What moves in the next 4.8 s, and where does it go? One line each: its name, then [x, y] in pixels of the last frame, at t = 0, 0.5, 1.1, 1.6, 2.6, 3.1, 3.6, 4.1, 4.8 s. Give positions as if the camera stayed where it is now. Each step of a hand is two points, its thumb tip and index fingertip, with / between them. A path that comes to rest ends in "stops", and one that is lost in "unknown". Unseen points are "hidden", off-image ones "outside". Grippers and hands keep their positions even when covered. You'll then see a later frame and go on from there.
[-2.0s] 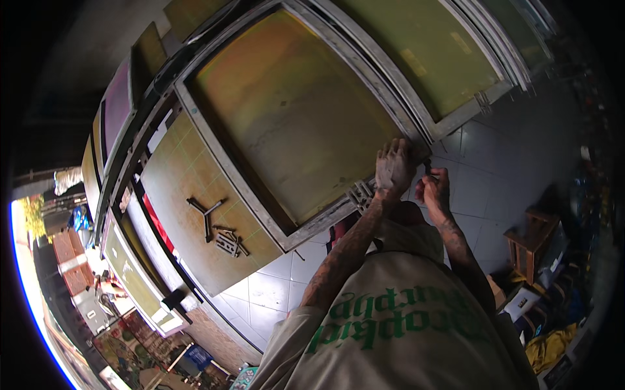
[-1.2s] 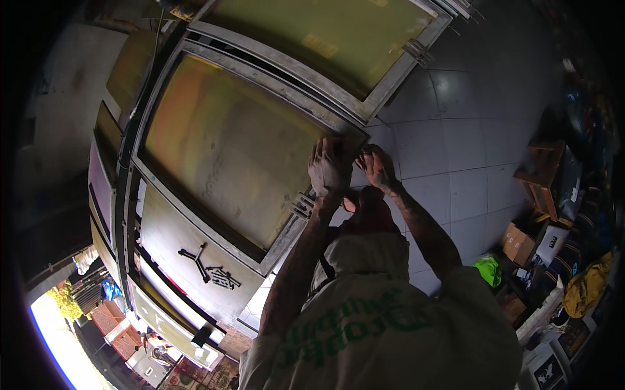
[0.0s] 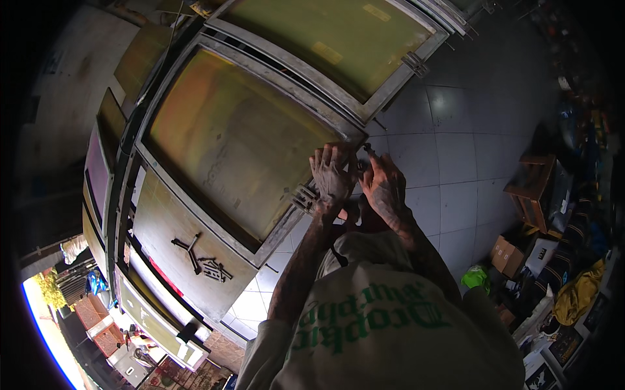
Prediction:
small open-end wrench: [371, 153] [374, 151] [388, 141] [374, 143] [376, 145] stops
left hand: [352, 156]/[349, 146] [368, 155]/[370, 149] [371, 151]/[373, 147] [384, 166]/[363, 145] [364, 149]/[367, 152] [367, 146]/[372, 152] [367, 149]/[369, 152] [374, 157]/[368, 148] [369, 152]/[371, 149]
right hand: [370, 170]/[371, 153] [383, 155]/[378, 139] [385, 149]/[380, 156] [374, 147]/[368, 156] stops

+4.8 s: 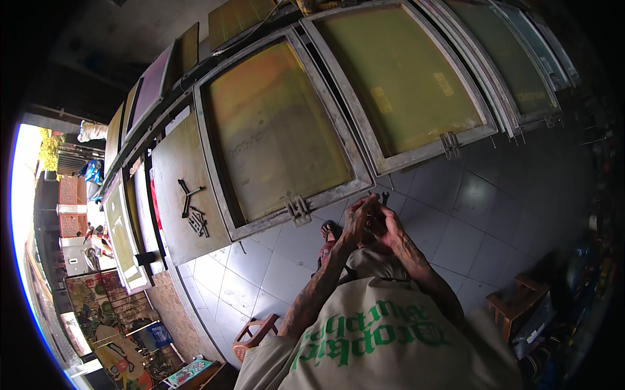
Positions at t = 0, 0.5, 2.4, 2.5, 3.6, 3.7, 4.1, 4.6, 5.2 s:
left hand: [372, 200]/[376, 198] [377, 203]/[378, 200] [380, 208]/[382, 196] [380, 209]/[382, 196] [374, 204]/[382, 195] [375, 203]/[382, 193] [382, 196]/[390, 195] [383, 197]/[386, 195] [381, 194]/[381, 195]

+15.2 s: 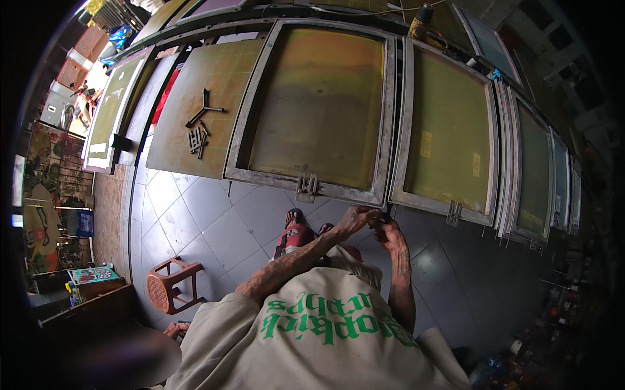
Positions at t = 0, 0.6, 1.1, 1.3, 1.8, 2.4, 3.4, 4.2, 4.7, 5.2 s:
small open-end wrench: [387, 214] [387, 214] [389, 215] [389, 215] [389, 213] [392, 214] [389, 217] [330, 229] [260, 201] [249, 202]
long metal bolt: [378, 215] [378, 217] [379, 219] [380, 217] [380, 217] [380, 218] [378, 221] [193, 142] [196, 146] hidden
left hand: [376, 211]/[377, 215] [376, 211]/[375, 211] [378, 212]/[377, 214] [378, 211]/[378, 212] [377, 212]/[375, 214] [376, 212]/[375, 214] [376, 217]/[378, 220] [196, 138]/[201, 141] [204, 141]/[203, 140] [239, 196]/[241, 199]
right hand: [374, 220]/[373, 216] [375, 223]/[375, 218] [377, 224]/[373, 218] [374, 224]/[372, 219] [373, 225]/[373, 217] [375, 223]/[375, 217] [373, 226]/[374, 216] [324, 234]/[324, 243] [252, 203]/[243, 206] [243, 199]/[240, 203]

